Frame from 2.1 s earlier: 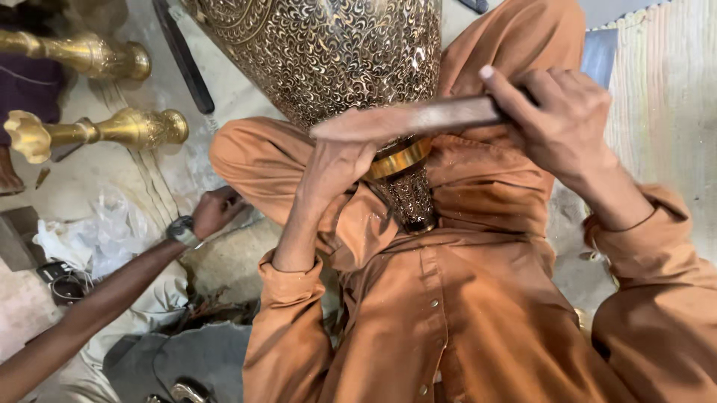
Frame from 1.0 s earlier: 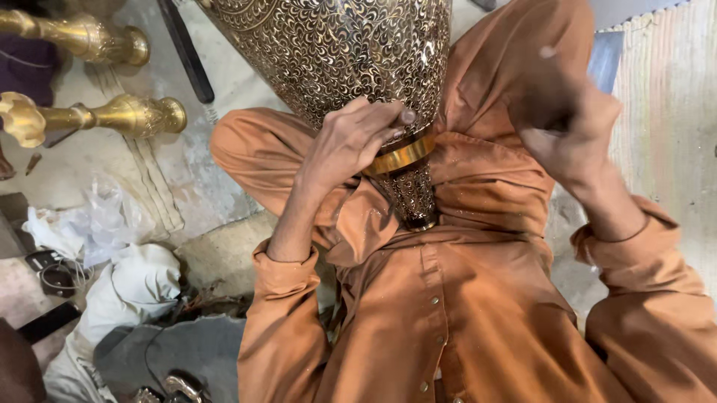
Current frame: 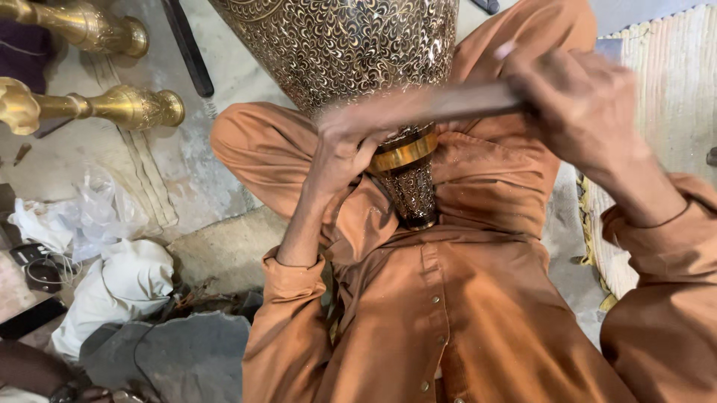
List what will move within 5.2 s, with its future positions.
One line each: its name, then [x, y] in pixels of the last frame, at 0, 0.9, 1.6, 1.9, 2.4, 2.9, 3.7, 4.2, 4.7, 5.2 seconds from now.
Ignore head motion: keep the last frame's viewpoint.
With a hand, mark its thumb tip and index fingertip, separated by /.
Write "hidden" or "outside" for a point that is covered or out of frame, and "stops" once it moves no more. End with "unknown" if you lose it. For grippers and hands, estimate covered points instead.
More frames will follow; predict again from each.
flat tapered wooden mallet stick: [443, 104] [443, 107] [473, 68] [458, 66] [444, 103] [484, 50] [607, 42] [642, 39] [456, 89] [660, 53]
small orange-handled chisel: hidden hidden [386, 119] [385, 122] [377, 118] [369, 114] [403, 108] [407, 103] [410, 104] [413, 105]
left hand: [381, 134]/[389, 121] [381, 134]/[389, 123] [388, 127]/[385, 120] [388, 129]/[386, 117] [387, 132]/[391, 122] [390, 118]/[378, 112] [406, 119]/[402, 107] [398, 120]/[402, 109] [402, 121]/[408, 110] [398, 120]/[406, 101]
right hand: [533, 88]/[532, 61] [511, 101]/[511, 56] [535, 100]/[526, 51] [538, 74]/[531, 33] [524, 94]/[517, 44] [575, 72]/[560, 28] [566, 81]/[568, 49] [578, 82]/[584, 66] [556, 80]/[570, 72] [563, 77]/[590, 43]

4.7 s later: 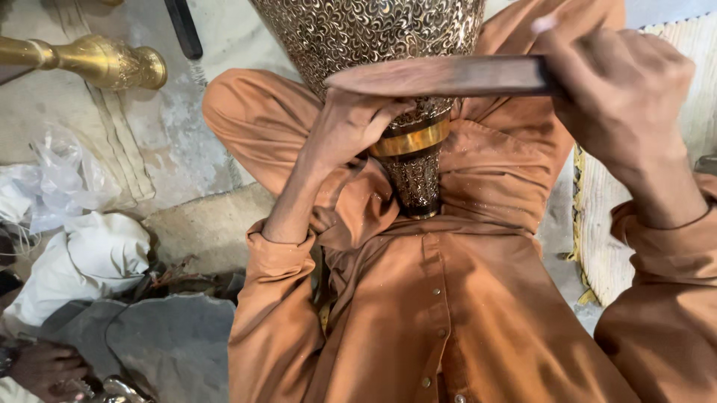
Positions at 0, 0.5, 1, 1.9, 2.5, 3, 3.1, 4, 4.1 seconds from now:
flat tapered wooden mallet stick: [459, 76] [667, 58] [525, 50] [473, 81] [476, 83] [620, 46] [470, 83] [517, 40] [506, 46]
small orange-handled chisel: [412, 88] [414, 89] [413, 93] [418, 99] [422, 103] [415, 98] [413, 101] [379, 87] [384, 98]
left hand: [402, 105]/[410, 94] [397, 103]/[407, 84] [402, 106]/[410, 90] [404, 108]/[406, 99] [403, 108]/[415, 93] [405, 110]/[410, 95] [404, 109]/[409, 92] [395, 97]/[383, 86] [396, 101]/[387, 92]
right hand: [559, 76]/[576, 70] [569, 74]/[602, 41] [550, 82]/[564, 70] [567, 82]/[565, 69] [560, 100]/[562, 56] [564, 90]/[565, 36] [562, 93]/[561, 41] [589, 89]/[612, 36] [598, 91]/[610, 39]

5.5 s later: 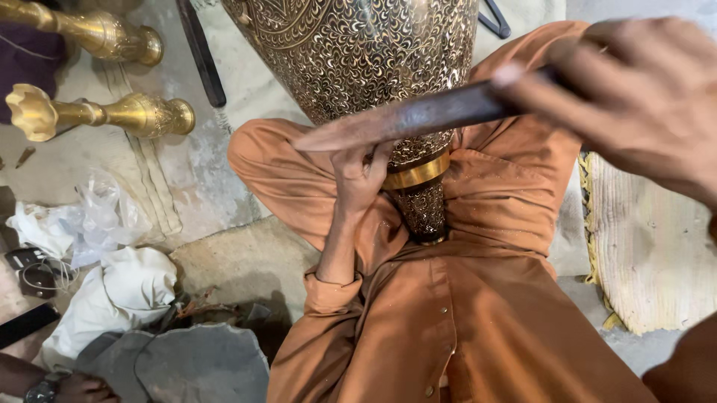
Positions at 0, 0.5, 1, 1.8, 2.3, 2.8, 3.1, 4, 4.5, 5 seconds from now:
flat tapered wooden mallet stick: [437, 112] [404, 88] [420, 104] [414, 114] [407, 104] [436, 122] [439, 69] [462, 78] [469, 117] [459, 125]
small orange-handled chisel: hidden [372, 136] hidden hidden hidden hidden [382, 139] [358, 151] hidden hidden
left hand: [389, 138]/[391, 130] [385, 141]/[382, 137] [388, 137]/[387, 138] [384, 143]/[385, 139] [387, 143]/[385, 136] [390, 143]/[390, 129] [394, 141]/[389, 131] [381, 147]/[375, 143] [408, 150]/[398, 145] [394, 153]/[392, 148]
right hand: [568, 89]/[521, 69] [551, 103]/[521, 59] [532, 87]/[482, 54] [550, 85]/[487, 69] [544, 109]/[514, 70] [530, 111]/[487, 76] [528, 120]/[510, 67] [588, 98]/[569, 59] [590, 113]/[558, 85] [579, 124]/[550, 96]

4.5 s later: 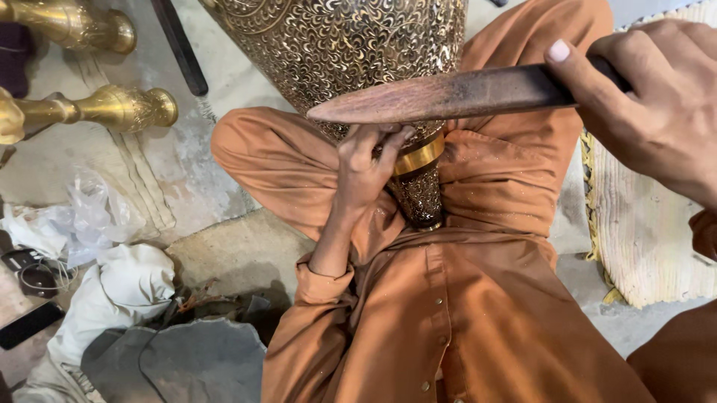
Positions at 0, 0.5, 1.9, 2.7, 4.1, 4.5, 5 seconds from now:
flat tapered wooden mallet stick: [465, 94] [454, 103] [429, 120] [429, 117] [436, 117] [414, 128] [438, 109]
left hand: [403, 131]/[392, 127] [389, 135]/[387, 129] [386, 137]/[384, 124] [382, 139]/[382, 130] [377, 140]/[376, 126] [379, 141]/[377, 136] [384, 132]/[384, 124]
right hand: [593, 83]/[559, 55] [581, 96]/[550, 67] [558, 91]/[500, 75] [538, 110]/[502, 71] [551, 94]/[501, 58] [538, 109]/[520, 58] [555, 78]/[518, 50]

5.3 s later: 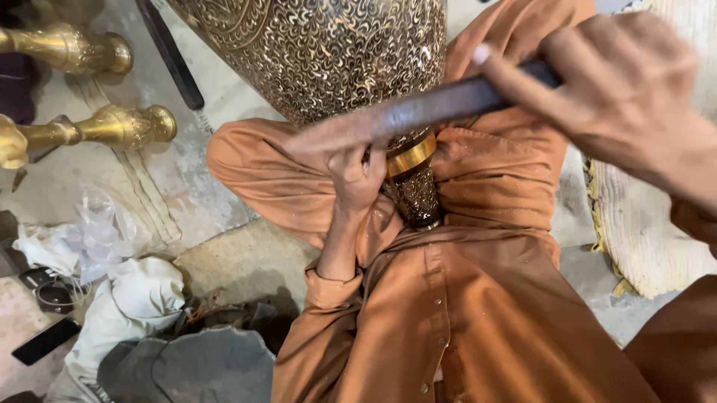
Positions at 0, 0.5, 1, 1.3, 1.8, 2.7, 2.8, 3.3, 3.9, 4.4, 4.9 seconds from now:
flat tapered wooden mallet stick: [426, 110] [424, 77] [430, 108] [431, 104] [490, 31] [423, 111] [419, 103] [434, 109] [439, 118] [439, 108] [570, 80]
small orange-handled chisel: hidden [370, 133] [373, 131] [375, 130] [378, 128] hidden hidden hidden hidden hidden [399, 122]
right hand: [550, 82]/[515, 51] [552, 78]/[526, 42] [547, 85]/[511, 48] [558, 88]/[529, 60] [557, 82]/[570, 49] [523, 107]/[493, 55] [539, 98]/[489, 61] [527, 112]/[513, 52] [532, 111]/[533, 64] [541, 106]/[540, 83] [540, 94]/[574, 63]

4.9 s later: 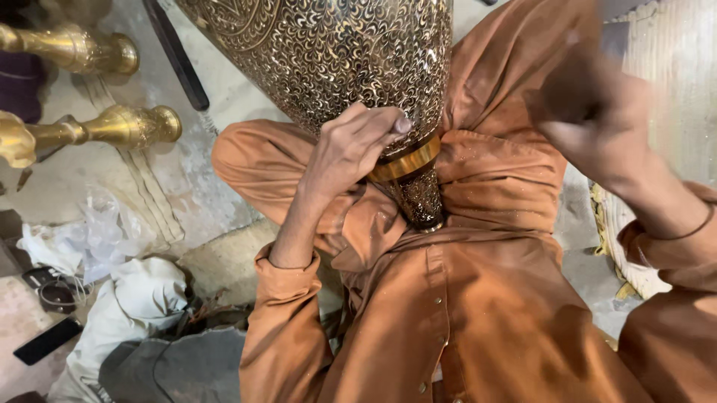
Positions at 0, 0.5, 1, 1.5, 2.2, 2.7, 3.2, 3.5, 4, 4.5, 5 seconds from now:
flat tapered wooden mallet stick: [574, 84] [458, 95] [459, 75] [432, 106] outside outside outside outside outside [682, 9] [503, 50]
small orange-handled chisel: [402, 124] [360, 129] [380, 127] [317, 141] [244, 157] [212, 165] [266, 100] [260, 104] [340, 130] [390, 112] [383, 129]
large engraved black and brass vase: [347, 58] [347, 58] [347, 58] [347, 58] [347, 58] [347, 58] [345, 31] [348, 30] [339, 35] stops
left hand: [390, 138]/[389, 126] [383, 128]/[373, 126] [393, 126]/[387, 118] [382, 131]/[383, 115] [269, 149]/[249, 145] [232, 159]/[213, 159] [269, 91]/[260, 80] [275, 100]/[267, 91] [360, 133]/[346, 118] [405, 122]/[392, 100] [395, 130]/[387, 120]
right hand: [543, 98]/[578, 67] [558, 97]/[554, 60] [562, 79]/[550, 51] [547, 88]/[514, 42] [549, 78]/[576, 64] [550, 68]/[565, 57] [540, 63]/[558, 49] [538, 61]/[556, 48] [590, 60]/[609, 47] [588, 92]/[607, 66] [587, 85]/[591, 14]

